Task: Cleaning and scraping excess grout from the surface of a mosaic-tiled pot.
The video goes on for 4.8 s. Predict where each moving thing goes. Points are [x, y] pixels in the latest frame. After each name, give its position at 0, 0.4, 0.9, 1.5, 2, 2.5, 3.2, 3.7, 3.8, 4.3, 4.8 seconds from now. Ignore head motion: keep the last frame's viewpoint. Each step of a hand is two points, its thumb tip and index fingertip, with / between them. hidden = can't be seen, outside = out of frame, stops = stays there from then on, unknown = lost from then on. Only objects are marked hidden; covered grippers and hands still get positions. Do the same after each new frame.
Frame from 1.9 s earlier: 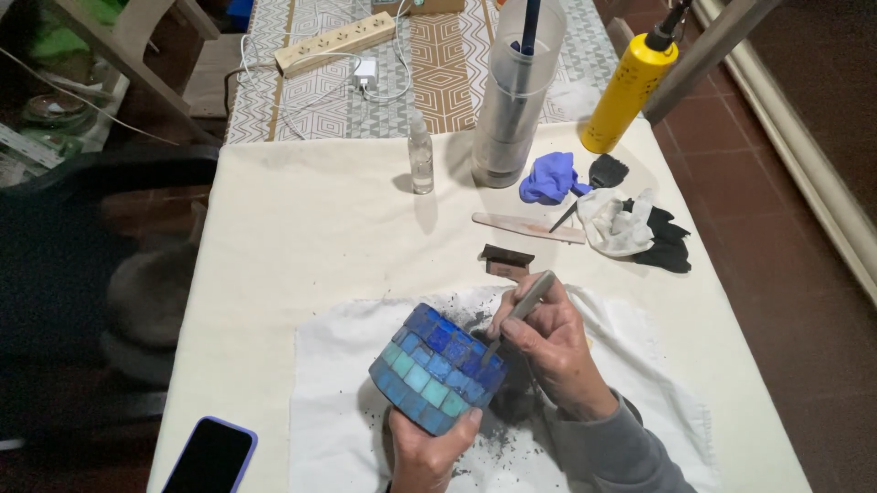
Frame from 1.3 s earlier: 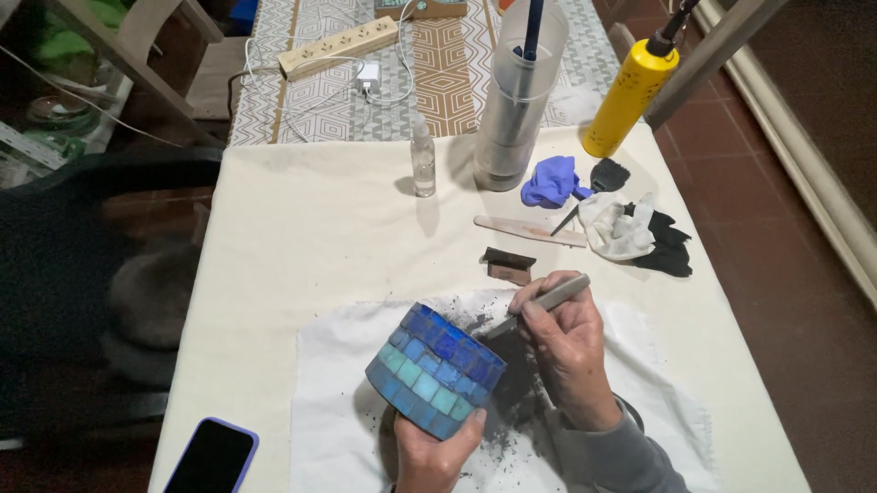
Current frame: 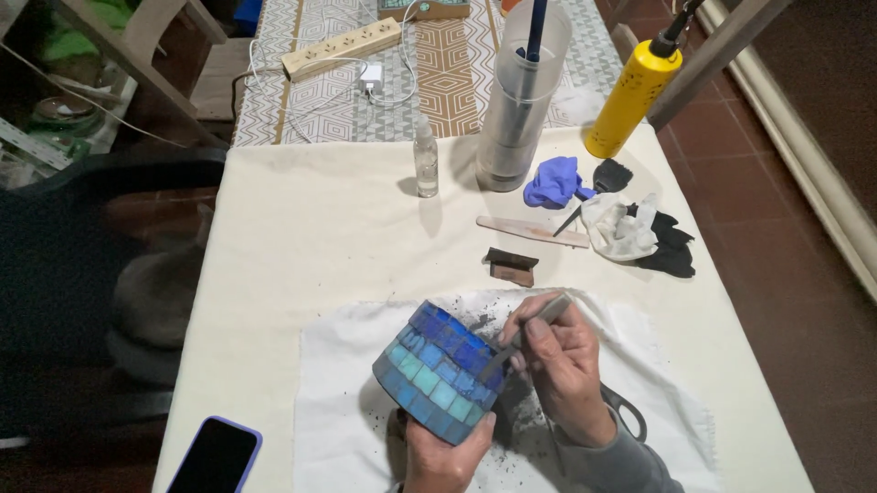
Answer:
flat metal scraping tool: [523, 337] [556, 322] [558, 327] [559, 330] [555, 332] [559, 330] [548, 334] [545, 334] [538, 336] [533, 342] [568, 318]
left hand: [488, 421]/[452, 401] [489, 419]/[463, 400] [487, 416]/[468, 393] [488, 422]/[449, 402] [488, 425]/[442, 403] [485, 426]/[452, 400] [487, 426]/[450, 394] [487, 425]/[442, 402] [488, 425]/[441, 406] [487, 423]/[447, 395] [465, 437]/[445, 382]
right hand: [532, 323]/[526, 314] [573, 305]/[576, 289] [569, 314]/[571, 293] [566, 320]/[573, 304] [563, 323]/[568, 304] [569, 322]/[570, 301] [560, 323]/[562, 304] [546, 325]/[558, 306] [541, 327]/[552, 306] [534, 332]/[543, 310] [572, 309]/[578, 290]

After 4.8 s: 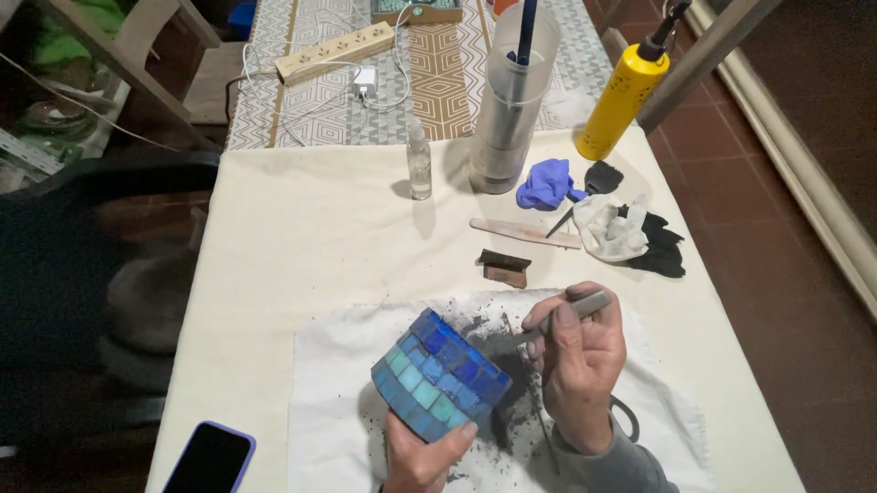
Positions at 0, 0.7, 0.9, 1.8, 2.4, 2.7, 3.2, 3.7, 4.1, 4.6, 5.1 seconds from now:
flat metal scraping tool: [560, 318] [545, 328] [553, 327] [548, 331] [536, 331] [537, 328] [527, 336] [554, 323] [534, 294] [489, 328] [494, 382]
left hand: [459, 437]/[439, 382] [460, 437]/[441, 375] [457, 438]/[443, 368] [460, 441]/[447, 376] [457, 435]/[443, 362] [458, 436]/[446, 363] [455, 434]/[447, 362] [427, 420]/[426, 350] [406, 400]/[412, 348] [372, 382]/[391, 350] [390, 397]/[405, 348]
right hand: [565, 308]/[571, 290] [548, 318]/[556, 298] [557, 320]/[566, 298] [551, 325]/[561, 305] [542, 322]/[550, 304] [542, 320]/[550, 300] [537, 324]/[541, 310] [569, 303]/[570, 289] [533, 290]/[513, 316] [486, 349]/[500, 353] [507, 341]/[508, 325]

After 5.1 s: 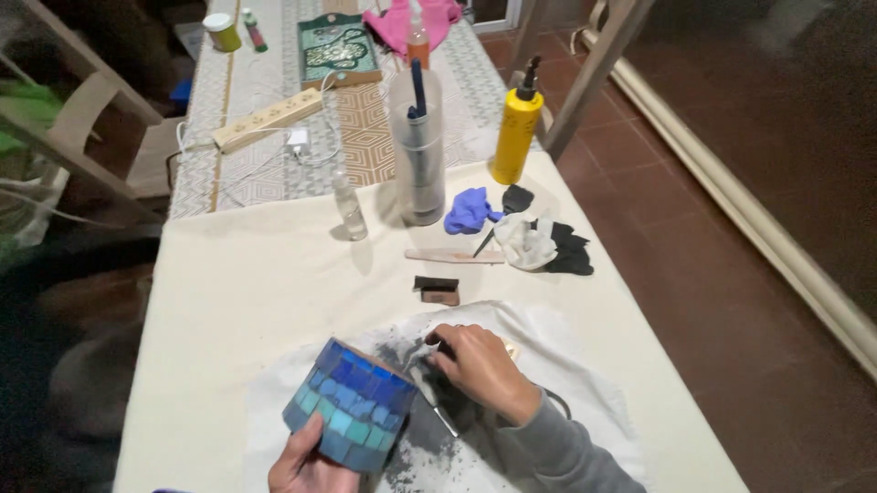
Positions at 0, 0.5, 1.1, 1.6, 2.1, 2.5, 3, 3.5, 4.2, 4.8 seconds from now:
blue mosaic-tiled terracotta pot: [349, 404] [353, 403] [416, 397] [411, 432] [425, 435] [442, 416] [436, 427] [430, 437] [400, 432] [395, 407]
black cloth: [567, 249] [561, 242] [636, 298] [432, 392] [427, 389] [423, 412] [413, 404] [416, 407] [408, 439] [411, 475]
left hand: [316, 426]/[330, 380] [379, 442]/[343, 390] [449, 446]/[442, 425] [451, 484]/[452, 469] [454, 482]/[448, 458] [452, 491]/[455, 450] unknown
right hand: [434, 360]/[435, 346] [568, 261]/[580, 236] [651, 280]/[692, 276] [438, 391]/[425, 354] [435, 398]/[429, 362] [425, 424]/[423, 392] [424, 421]/[421, 389] [417, 421]/[423, 372] [426, 455]/[412, 409] [403, 476]/[401, 447]

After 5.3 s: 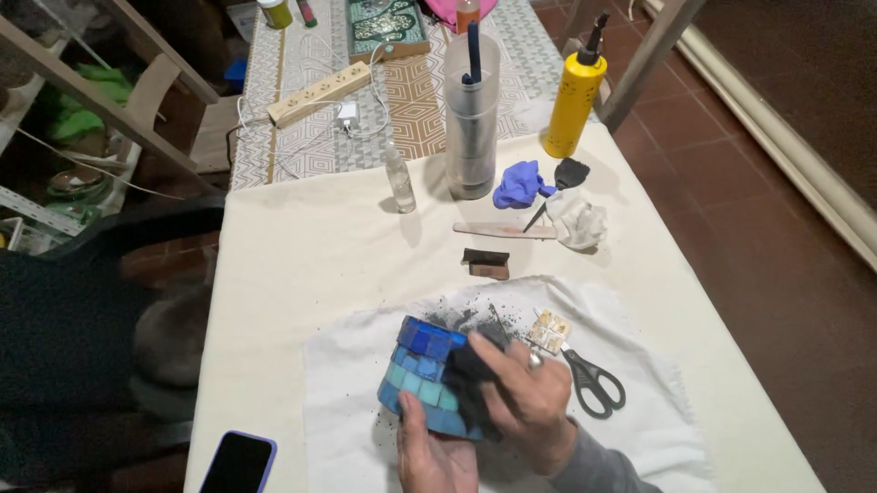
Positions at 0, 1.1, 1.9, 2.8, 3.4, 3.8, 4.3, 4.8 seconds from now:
blue mosaic-tiled terracotta pot: [438, 378] [442, 385] [442, 390] [426, 371] [450, 366] [466, 369] [439, 371] [433, 369]
black cloth: [474, 375] [500, 393] [461, 411] [496, 350] [450, 451] [426, 400] [440, 441] [571, 335]
left hand: [400, 396]/[426, 358] [386, 387]/[417, 357] [387, 387]/[423, 361] [463, 413]/[452, 365] [369, 374]/[438, 362] [366, 401]/[464, 374] [382, 371]/[421, 356] [362, 378]/[396, 354]
right hand: [478, 379]/[474, 345] [481, 394]/[497, 386] [459, 403]/[463, 398] [488, 362]/[486, 331] [461, 450]/[452, 447] [433, 414]/[430, 393] [464, 442]/[448, 437] [583, 360]/[581, 333]

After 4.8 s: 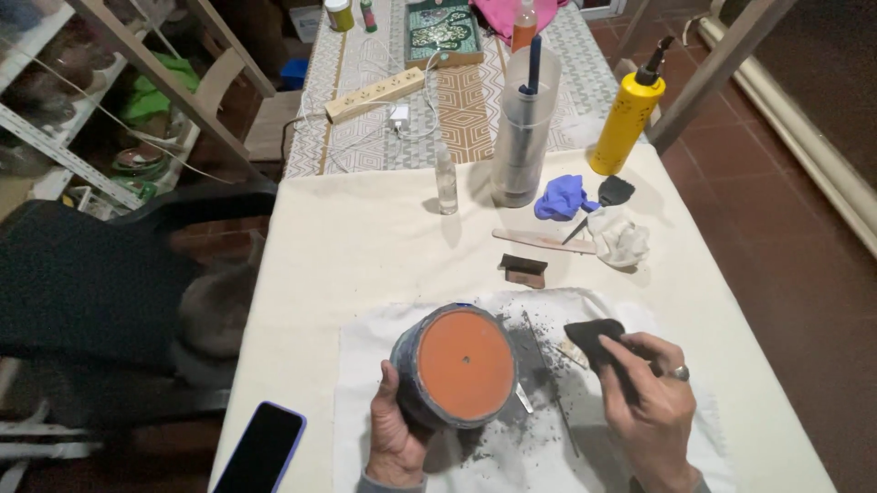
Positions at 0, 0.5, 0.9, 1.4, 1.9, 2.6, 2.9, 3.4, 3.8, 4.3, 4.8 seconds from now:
blue mosaic-tiled terracotta pot: [455, 366] [401, 379] [361, 396] [441, 380] [457, 395] [402, 391] [431, 386] [448, 377] [456, 382] stops
flat metal scraping tool: [523, 397] [523, 397] [523, 397] [523, 397] [507, 378] [491, 359] [495, 351] [522, 311] [515, 316] [515, 318] [509, 320]
black cloth: [596, 341] [615, 314] [634, 340] stops
folded black and brown sandpaper: [523, 270] [523, 270] [523, 270] [480, 250] [513, 302] [535, 308] stops
left hand: [387, 368]/[419, 349] [342, 385]/[367, 362] [346, 397]/[382, 364] [384, 393]/[407, 352] [383, 386]/[406, 336] [355, 427]/[392, 391] [370, 412]/[399, 368] [408, 402]/[422, 346] [419, 389]/[435, 336] [421, 380]/[440, 329] [426, 380]/[446, 329]
right hand: [605, 367]/[606, 340] [604, 331]/[607, 314] [552, 348]/[550, 338] [493, 276]/[487, 236] [531, 334]/[525, 304] [517, 376]/[513, 357] [494, 367]/[489, 340] [539, 302]/[550, 285] [521, 307]/[546, 279] [517, 309]/[544, 287] [508, 318]/[536, 294]

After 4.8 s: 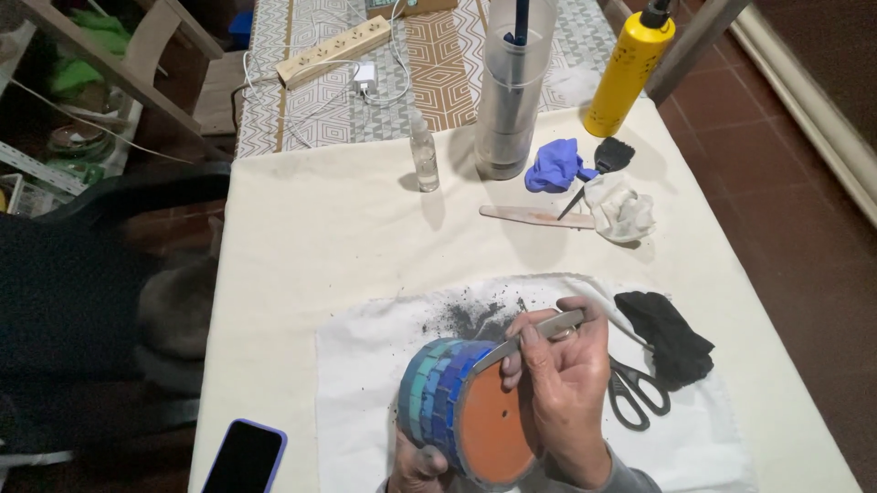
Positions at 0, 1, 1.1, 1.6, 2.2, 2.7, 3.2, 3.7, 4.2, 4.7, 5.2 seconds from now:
blue mosaic-tiled terracotta pot: [469, 411] [467, 415] [468, 415] [479, 424] [475, 423] [479, 420] [478, 421] [482, 421] stops
flat metal scraping tool: [529, 340] [505, 369] [506, 368] [514, 333] [495, 344] [508, 337] [497, 339] [503, 340] [491, 360] [493, 359] [488, 371]
left hand: [432, 421]/[451, 343] [433, 429]/[455, 349] [434, 429]/[456, 349] [424, 435]/[453, 360] [428, 425]/[455, 360] [435, 421]/[457, 363] [433, 424]/[461, 363] [435, 420]/[460, 364] [435, 418]/[461, 366] [438, 414]/[461, 373] [436, 412]/[460, 374]
right hand: [526, 336]/[559, 304] [500, 369]/[530, 333] [504, 367]/[530, 328] [512, 329]/[536, 281] [482, 347]/[506, 300] [502, 335]/[528, 298] [487, 341]/[509, 295] [495, 336]/[517, 293] [480, 358]/[494, 306] [480, 359]/[498, 315] [479, 371]/[484, 319]

